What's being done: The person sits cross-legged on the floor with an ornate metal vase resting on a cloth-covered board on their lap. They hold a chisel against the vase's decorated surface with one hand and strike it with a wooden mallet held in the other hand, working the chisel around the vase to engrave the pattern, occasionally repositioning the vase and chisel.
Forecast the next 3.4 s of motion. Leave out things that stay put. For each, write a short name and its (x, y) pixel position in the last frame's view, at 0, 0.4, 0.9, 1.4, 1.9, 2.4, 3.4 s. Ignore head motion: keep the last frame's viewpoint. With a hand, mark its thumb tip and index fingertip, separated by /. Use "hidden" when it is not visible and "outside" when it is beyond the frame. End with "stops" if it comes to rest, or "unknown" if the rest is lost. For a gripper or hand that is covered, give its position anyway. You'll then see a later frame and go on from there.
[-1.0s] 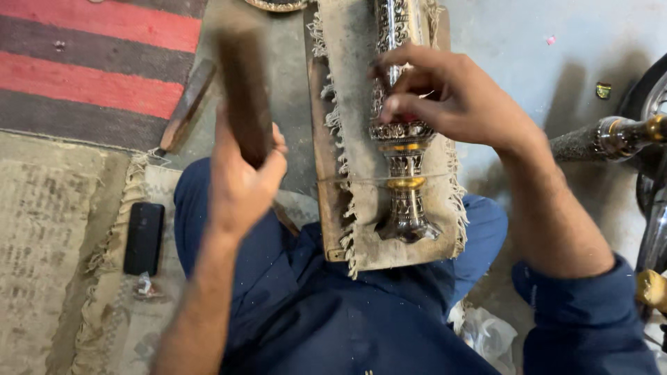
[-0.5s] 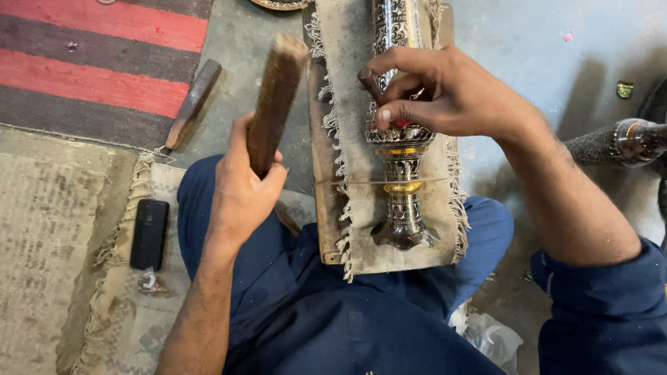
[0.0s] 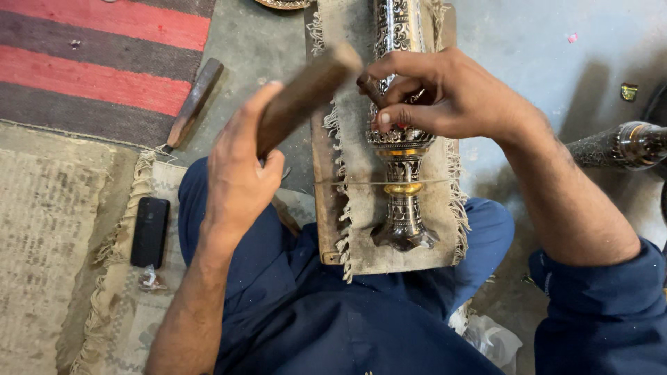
wooden mallet stick: (300, 101) (294, 100) (296, 101) (267, 100) (299, 99) (225, 131) (339, 75)
small metal chisel: (374, 93) (376, 97) (377, 99) (378, 99) (371, 95) (469, 96) (442, 110)
left hand: (278, 149)/(268, 84) (274, 146)/(258, 84) (272, 141)/(267, 79) (277, 139)/(262, 83) (279, 138)/(268, 75) (298, 163)/(270, 119) (309, 95)/(365, 21)
right hand: (388, 115)/(368, 75) (392, 118)/(370, 77) (396, 117)/(369, 81) (398, 116)/(369, 85) (383, 119)/(363, 80) (450, 108)/(472, 67) (423, 118)/(456, 97)

